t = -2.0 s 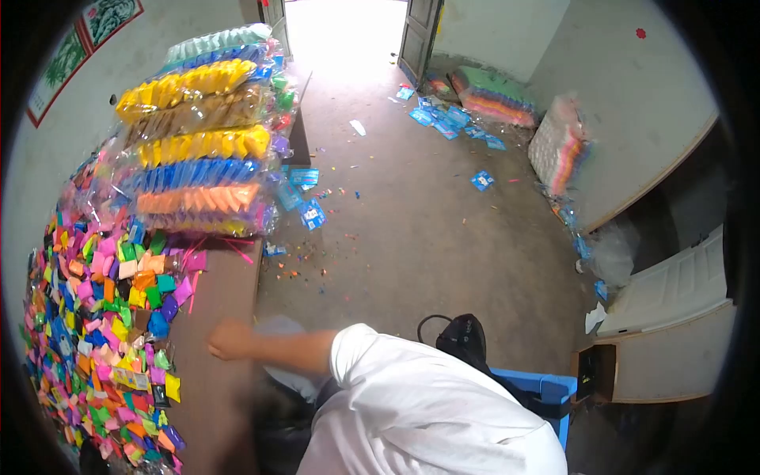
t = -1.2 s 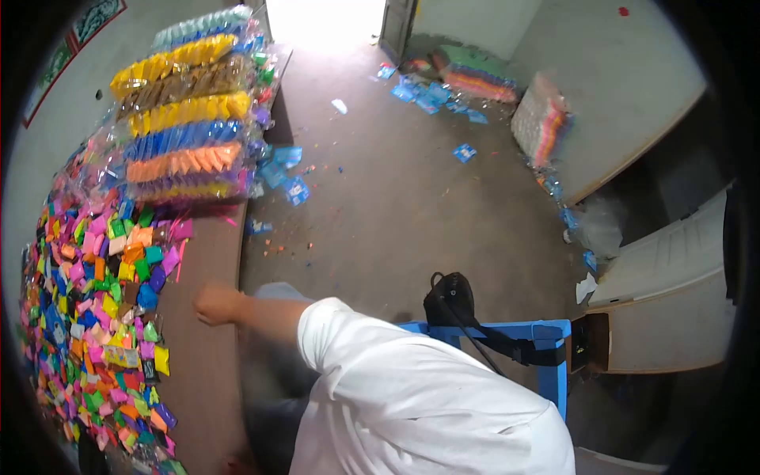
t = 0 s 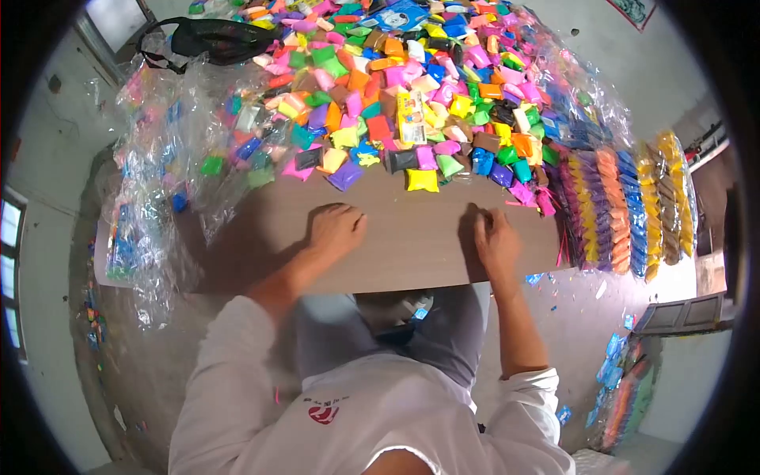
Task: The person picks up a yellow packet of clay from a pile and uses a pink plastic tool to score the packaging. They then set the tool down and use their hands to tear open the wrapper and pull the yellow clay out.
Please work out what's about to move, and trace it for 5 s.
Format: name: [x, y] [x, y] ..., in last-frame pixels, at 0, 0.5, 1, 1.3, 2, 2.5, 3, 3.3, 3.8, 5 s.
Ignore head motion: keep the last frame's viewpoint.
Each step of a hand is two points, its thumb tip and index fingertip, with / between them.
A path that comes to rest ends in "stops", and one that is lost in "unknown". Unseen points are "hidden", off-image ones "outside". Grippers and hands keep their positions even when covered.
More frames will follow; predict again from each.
yellow clay packet: [422, 180] [416, 181] [412, 184] [417, 181] [412, 188] [411, 191] [373, 165] [374, 176] [363, 188] [369, 188]
left hand: [361, 218]/[351, 222] [367, 212]/[359, 215] [368, 213]/[361, 214] [365, 213]/[360, 213] [367, 210]/[359, 214] [361, 204]/[353, 212] [354, 173]/[356, 184] [363, 178]/[365, 181] [364, 187]/[369, 185] [362, 185]/[363, 188]
right hand: [478, 218]/[486, 217] [413, 190]/[419, 177] [421, 191]/[422, 179] [424, 189]/[428, 180] [404, 196]/[428, 169] [414, 194]/[419, 175] [376, 170]/[379, 144] [370, 177]/[373, 158] [369, 172]/[373, 179] [387, 174]/[376, 173]

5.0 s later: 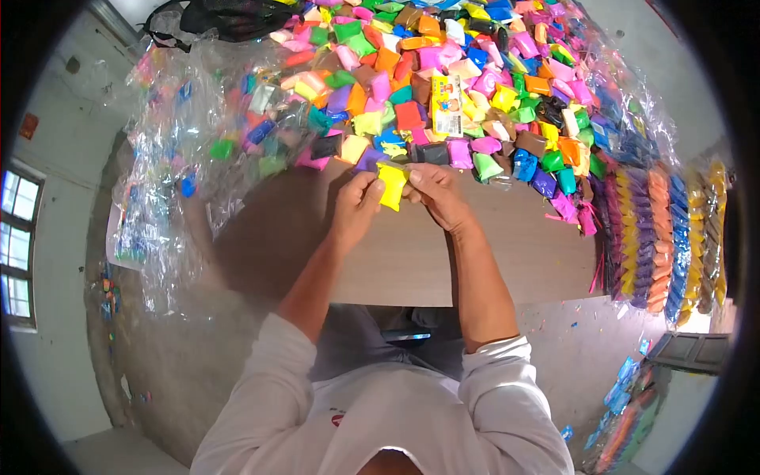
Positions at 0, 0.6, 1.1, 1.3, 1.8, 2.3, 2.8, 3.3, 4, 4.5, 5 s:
yellow clay packet: [392, 185] [393, 196] [390, 200] [389, 202] [388, 205] [392, 202] [390, 202] [390, 204] stops
right hand: [414, 173]/[401, 170] [406, 180]/[399, 181] [406, 183]/[401, 185] [403, 188]/[400, 188] [401, 190]/[396, 191] [404, 190]/[404, 193] [410, 181]/[403, 188] [406, 190]/[401, 192] [403, 194]/[401, 197] stops

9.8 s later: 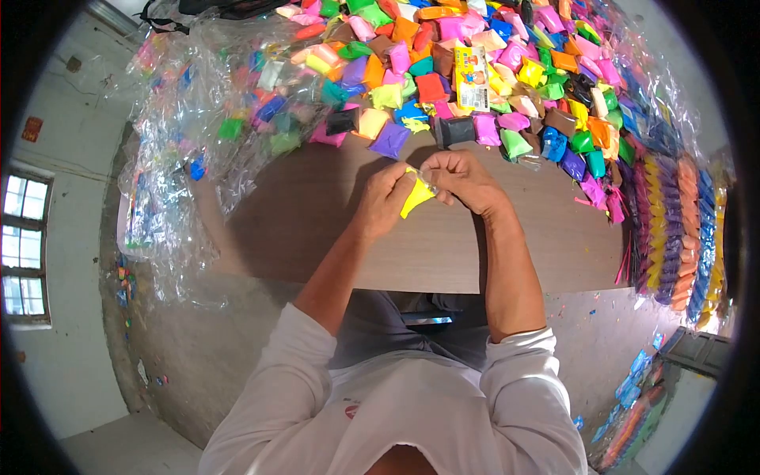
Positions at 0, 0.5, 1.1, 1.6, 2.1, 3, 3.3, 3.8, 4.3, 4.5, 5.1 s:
yellow clay packet: [418, 194] [422, 189] [447, 233] [457, 238] stops
pink plastic clay tool: [587, 203] [587, 203] [587, 203] [587, 203] [587, 203] [587, 203] [585, 210] [554, 251] [538, 274] [547, 261] [505, 233]
left hand: [411, 176]/[410, 182] [417, 182]/[415, 181] [432, 227]/[428, 218] [449, 255]/[452, 241] stops
right hand: [425, 174]/[423, 177] [436, 178]/[430, 178] [466, 232]/[464, 239] [473, 238]/[472, 246] [511, 241]/[510, 244] [589, 224]/[594, 207] [584, 218]/[589, 200] [550, 279]/[560, 250] [535, 281]/[540, 276] [547, 258]/[547, 261] [510, 228]/[503, 229]

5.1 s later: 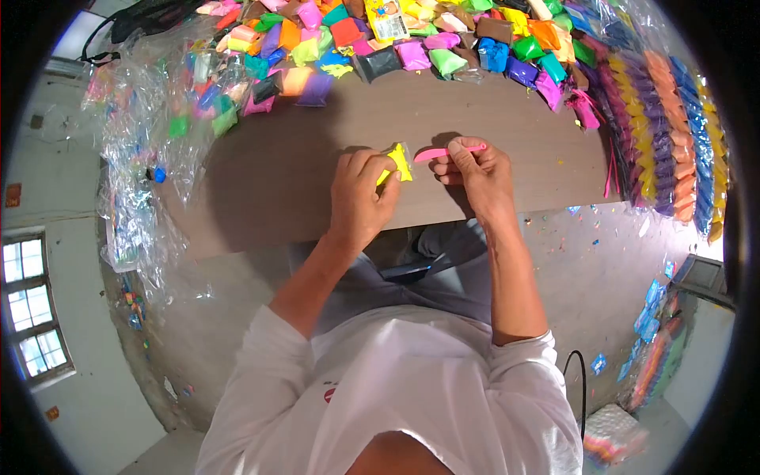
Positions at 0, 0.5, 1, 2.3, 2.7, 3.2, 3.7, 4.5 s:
pink plastic clay tool: [450, 151] [448, 148] [449, 149] [441, 170] [416, 208] [408, 222] [421, 246] [447, 192]
right hand: [452, 143]/[445, 146] [449, 139]/[442, 144] [450, 140]/[442, 146] [434, 178]/[429, 175] [437, 183]/[429, 171] [413, 237]/[421, 204] [413, 217]/[417, 203] [454, 220]/[452, 183]

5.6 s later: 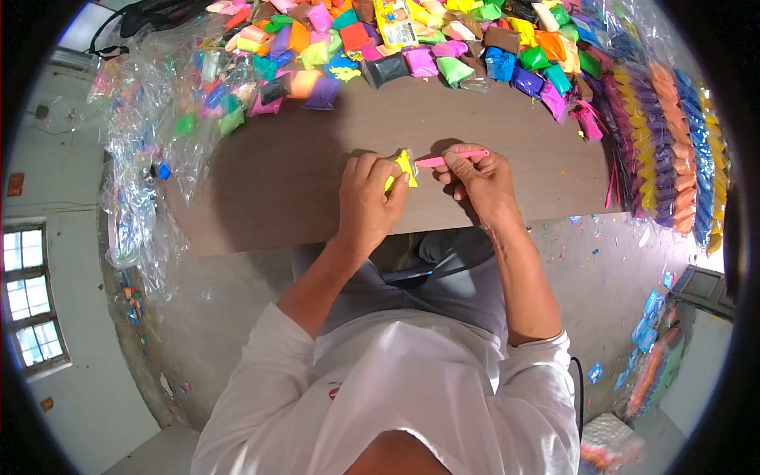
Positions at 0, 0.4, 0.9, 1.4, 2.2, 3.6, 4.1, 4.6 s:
left hand: [400, 178]/[396, 172] [401, 179]/[397, 171] [401, 178]/[396, 172] [402, 178]/[396, 172] [401, 177]/[396, 173] [400, 177]/[396, 172] [401, 167]/[394, 164] [401, 158]/[393, 158]
right hand: [449, 152]/[443, 156] [446, 154]/[442, 157] [441, 161]/[439, 165] [439, 165]/[434, 165] [439, 155]/[431, 157] [436, 162]/[433, 163] [435, 157]/[433, 157] [430, 156]/[429, 162]

